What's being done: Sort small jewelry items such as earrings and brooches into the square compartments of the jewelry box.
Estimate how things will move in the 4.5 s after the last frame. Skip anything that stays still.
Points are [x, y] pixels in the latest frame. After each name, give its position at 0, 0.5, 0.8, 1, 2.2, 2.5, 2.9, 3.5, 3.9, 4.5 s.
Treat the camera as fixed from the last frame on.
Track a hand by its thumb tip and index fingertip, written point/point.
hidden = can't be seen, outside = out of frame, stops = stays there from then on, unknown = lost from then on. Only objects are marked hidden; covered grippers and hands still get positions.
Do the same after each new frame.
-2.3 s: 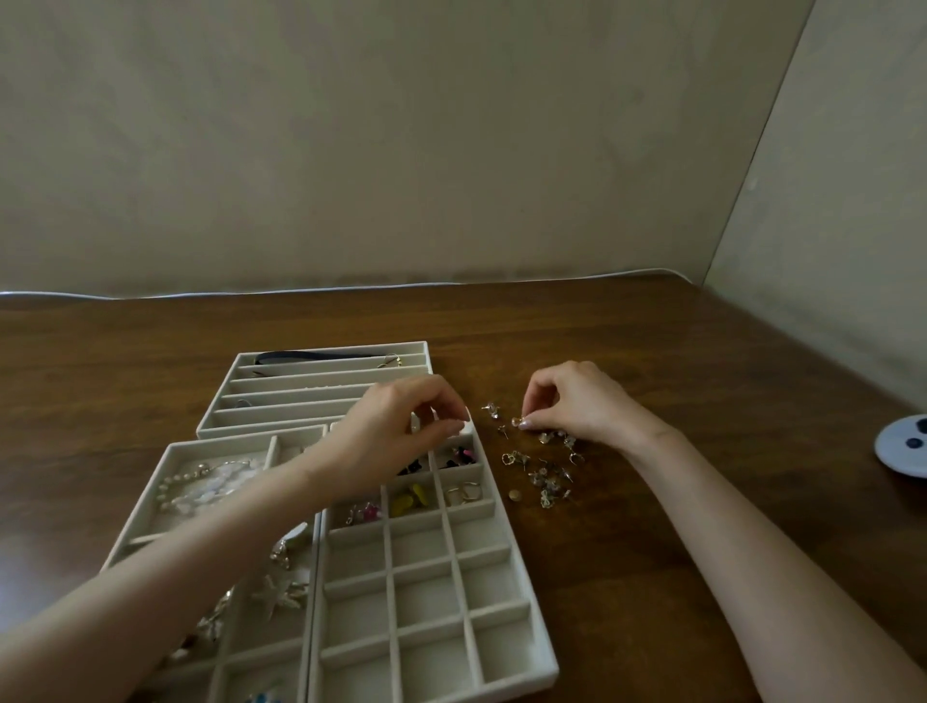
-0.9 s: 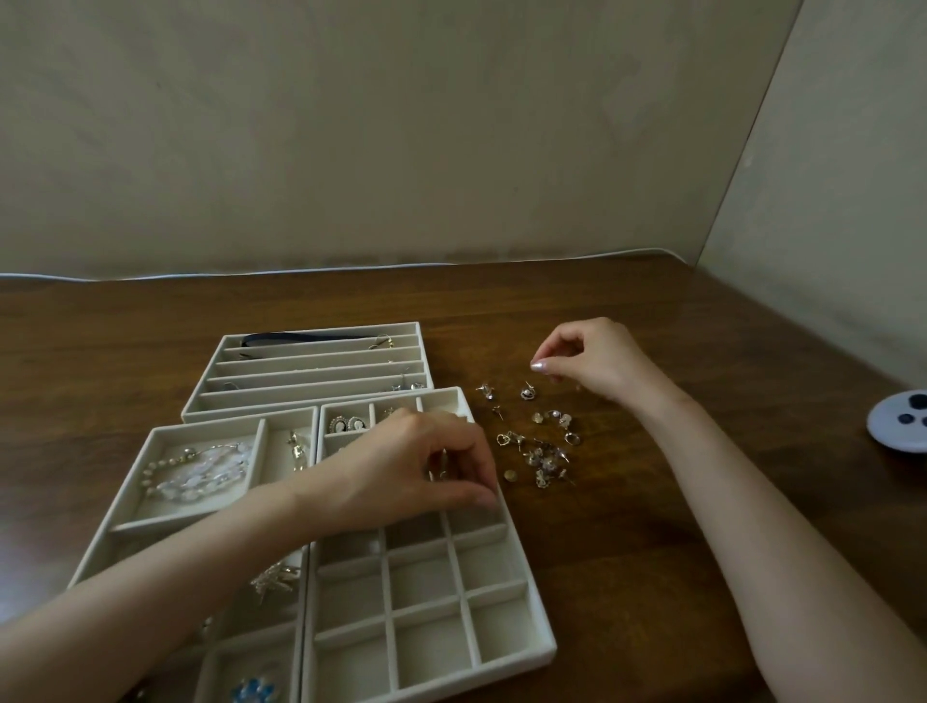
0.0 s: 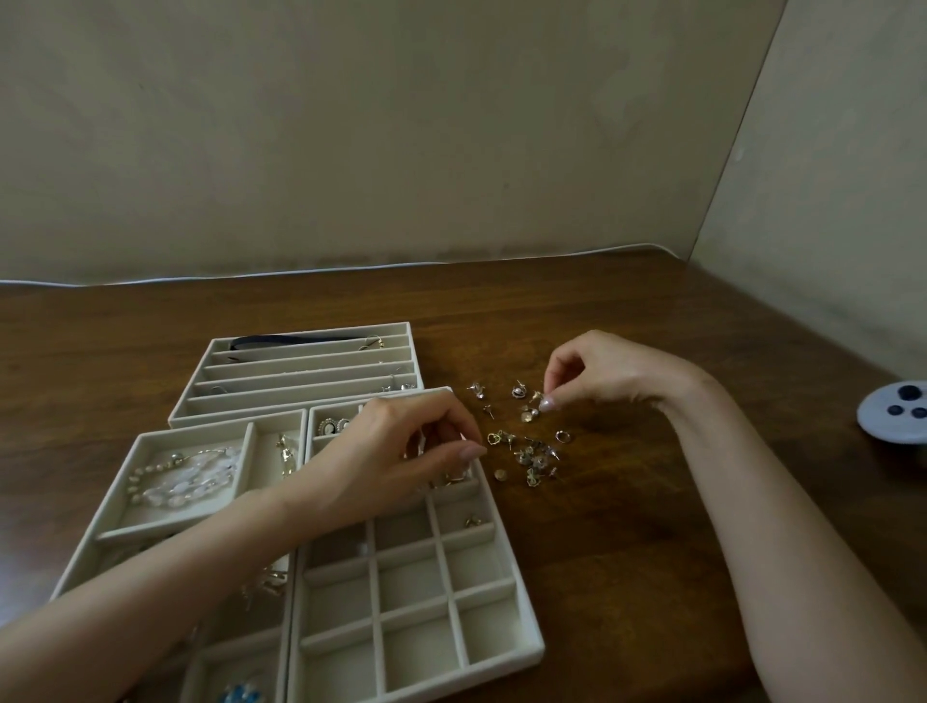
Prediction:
small gold earring: [537, 400] [452, 409] [461, 470] [467, 513] [457, 521] stops
black and silver earring: hidden hidden hidden hidden [522, 440] [525, 437] [478, 387] [456, 413] stops
left hand: [483, 446]/[481, 438] [465, 436]/[457, 400] [470, 457]/[468, 446] [478, 499]/[473, 489] [453, 420]/[457, 421] [453, 417]/[457, 421] [452, 425]/[448, 401] [461, 420]/[455, 403] stops
right hand: [538, 407]/[541, 401] [455, 424]/[450, 417] [490, 370]/[486, 370] [497, 397]/[494, 393] [515, 428]/[511, 418] [518, 431]/[516, 421] [478, 381]/[477, 389] [447, 402]/[447, 420] [524, 416]/[517, 407] [541, 389]/[536, 382]

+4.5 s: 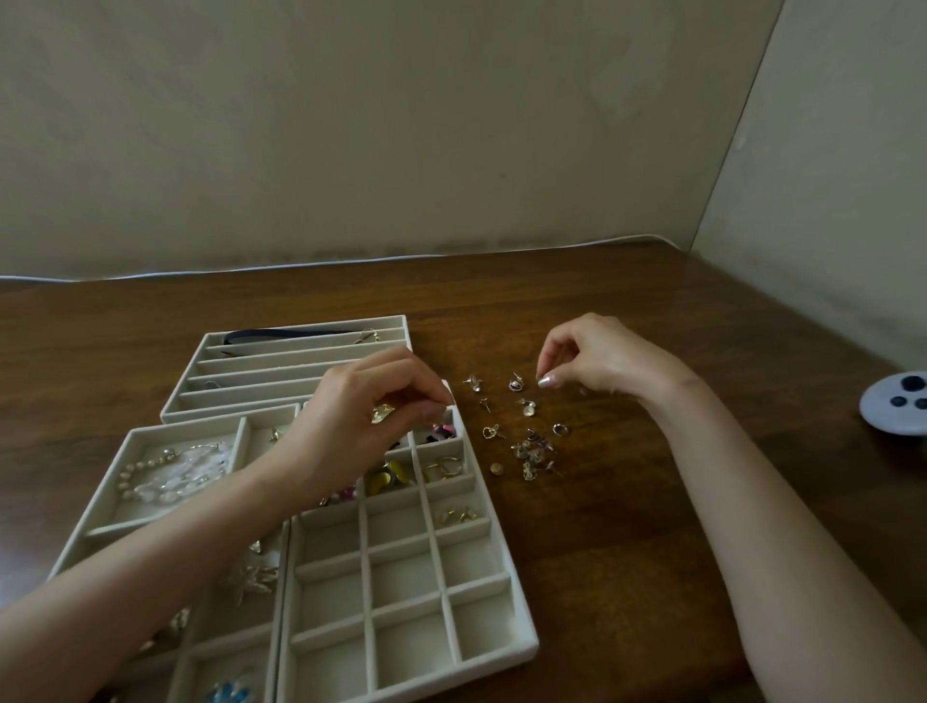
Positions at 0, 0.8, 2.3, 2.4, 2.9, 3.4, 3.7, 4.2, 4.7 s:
black and silver earring: [449, 406] [408, 526] stops
gold stud earring: hidden hidden [517, 445] [509, 446] [487, 430] [501, 427] stops
silver crystal earring: hidden hidden hidden hidden [528, 450] [513, 416] stops
black and silver earring: hidden hidden hidden hidden [535, 456] [535, 456] [532, 456] [522, 438] [523, 410]
left hand: [450, 408]/[450, 399] [413, 530]/[415, 525] [420, 426]/[418, 423] stops
right hand: [538, 381]/[533, 375] [523, 367]/[524, 365] [513, 448]/[506, 435] [502, 448]/[501, 436] [490, 419]/[481, 409] [508, 407]/[505, 398] [537, 467]/[512, 454] [519, 430]/[517, 430] [527, 402]/[524, 412]

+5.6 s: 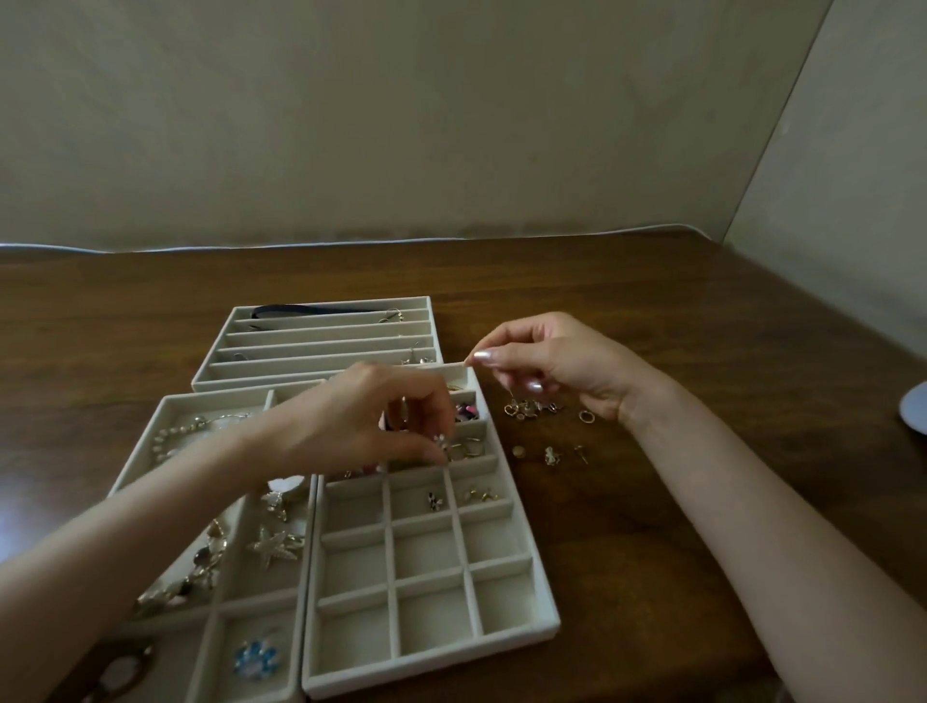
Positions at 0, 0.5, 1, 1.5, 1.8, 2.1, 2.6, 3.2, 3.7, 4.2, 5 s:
black and silver earring: [448, 455] [421, 510] stops
gold heart earring: [550, 457] [550, 457] [550, 457] [505, 388] [446, 379] [437, 384] [378, 492] [362, 518] stops
left hand: [450, 457]/[451, 437] [455, 448]/[446, 466] [427, 374]/[437, 370] [451, 389]/[447, 366] [463, 406]/[463, 356] [440, 397]/[434, 393] [382, 497]/[393, 487] [418, 429]/[413, 442] [424, 395]/[428, 380] [417, 388]/[425, 382] [416, 392]/[423, 388]
right hand: [481, 359]/[470, 365] [503, 375]/[502, 374] [549, 464]/[537, 448] [506, 388]/[504, 388] [452, 371]/[448, 383] [456, 359]/[445, 369] [496, 339]/[490, 347] [547, 335]/[545, 333] [557, 374]/[545, 369] [537, 374]/[535, 369] [539, 364]/[540, 361]

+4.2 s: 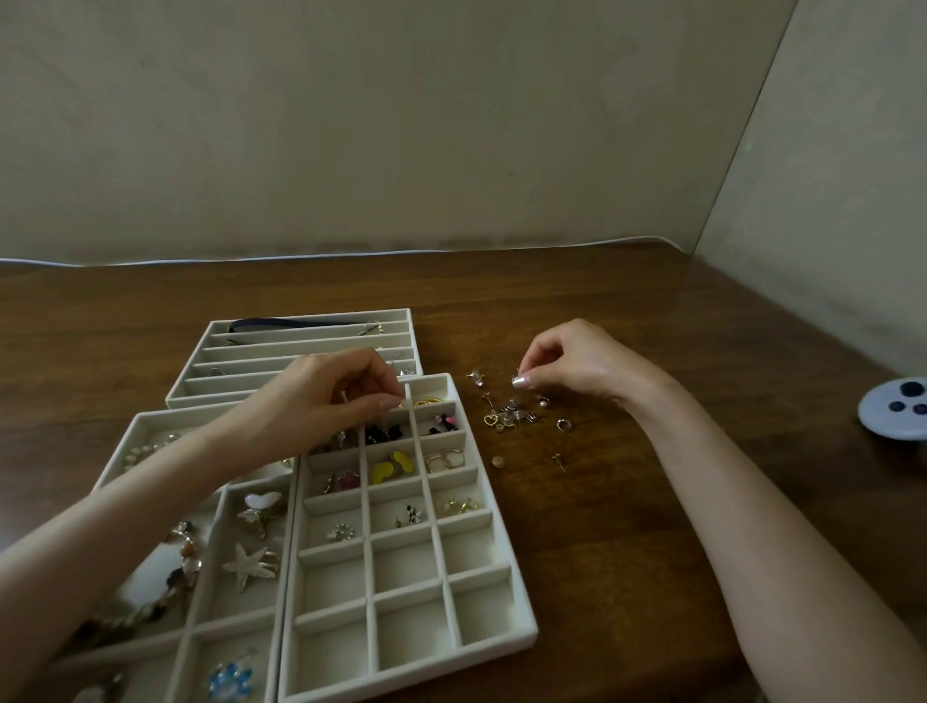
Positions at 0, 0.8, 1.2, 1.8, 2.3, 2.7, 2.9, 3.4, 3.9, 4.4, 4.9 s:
gold heart earring: [491, 419] [491, 419] [491, 419] [489, 420] [481, 377] [414, 397] [415, 396] [351, 528] stops
left hand: [396, 401]/[405, 394] [396, 404]/[402, 401] [394, 405]/[402, 403] [393, 406]/[400, 406] [398, 403]/[407, 394] [428, 423]/[420, 386] [416, 410]/[414, 397] [351, 493]/[364, 488] [403, 435]/[412, 434] [399, 406]/[409, 399] [402, 413]/[409, 407]
right hand: [515, 384]/[513, 379] [517, 374]/[518, 371] [532, 380]/[528, 375] [487, 420]/[478, 405] [486, 377]/[486, 365] [419, 406]/[422, 373] [416, 395]/[414, 375] [465, 349]/[464, 355] [497, 332]/[496, 337] [538, 341]/[521, 340] [514, 379]/[510, 368]

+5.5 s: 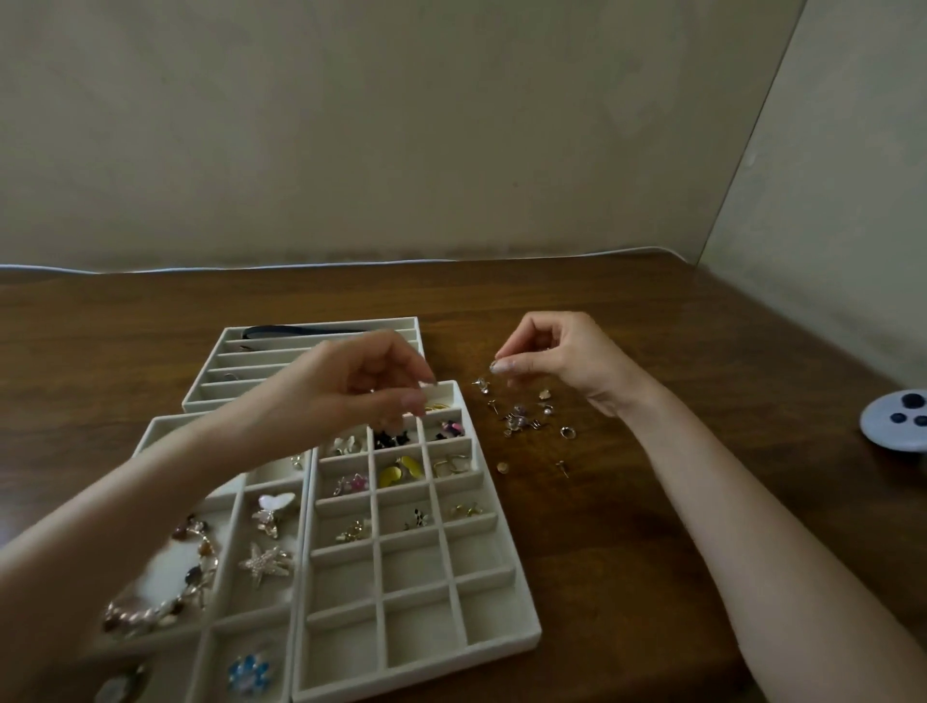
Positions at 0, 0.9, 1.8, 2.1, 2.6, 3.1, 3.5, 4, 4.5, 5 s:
round silver pearl earring: [494, 367] [485, 549] [492, 561] stops
round silver pearl earring: [547, 410] [547, 410] [547, 410] [541, 409] [439, 416] [458, 496] [474, 566] stops
round cream stud earring: [503, 467] [503, 467] [503, 467] [503, 467] [503, 467] [503, 467] [503, 467] [496, 463] [453, 401] [451, 410]
left hand: [426, 398]/[433, 384] [491, 533]/[496, 518] [465, 448]/[461, 439] [455, 440]/[462, 439] [457, 442]/[439, 406] [475, 556]/[521, 488] [448, 399]/[448, 387] [420, 394]/[429, 388] [464, 447]/[443, 406] [452, 423]/[446, 405]
right hand: [494, 371]/[500, 357] [513, 357]/[515, 358] [539, 395]/[548, 388] [534, 412]/[534, 405] [440, 424]/[437, 420] [485, 351]/[483, 357] [501, 404]/[497, 398] [492, 456]/[488, 451] [457, 403]/[452, 413] [452, 406]/[439, 410]

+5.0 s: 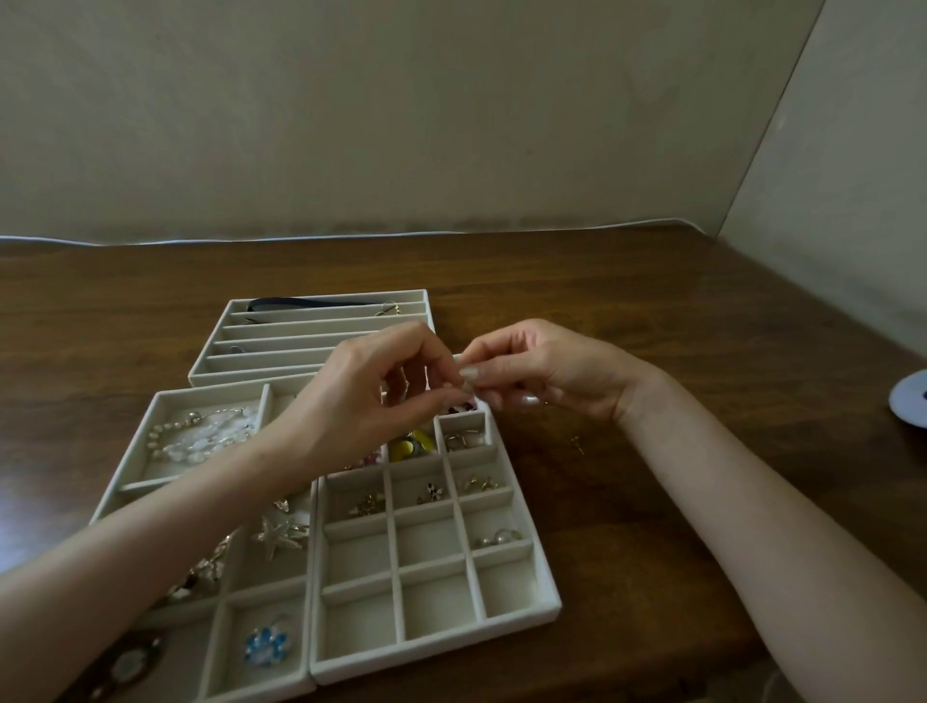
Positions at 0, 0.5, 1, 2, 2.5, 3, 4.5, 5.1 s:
round cream stud earring: [463, 383] [463, 538] [442, 547] stops
round cream stud earring: [555, 372] [555, 372] [555, 372] [534, 341] [514, 330] [441, 360] [427, 541] [427, 541]
silver stud earring: [495, 360] [495, 360] [495, 360] [495, 360] [495, 360] hidden [495, 359] [480, 346]
left hand: [465, 395]/[458, 378] [462, 522]/[463, 515] [458, 386]/[452, 404] [445, 376]/[442, 390] [448, 386]/[447, 372] [447, 380]/[437, 353] [411, 358]/[416, 355] [419, 367]/[423, 346]
right hand: [465, 379]/[451, 383] [491, 337]/[484, 341] [545, 338]/[540, 332] [529, 336]/[531, 338] [510, 330]/[509, 346] [446, 358]/[443, 374] [496, 348]/[486, 344] [478, 334]/[478, 330]

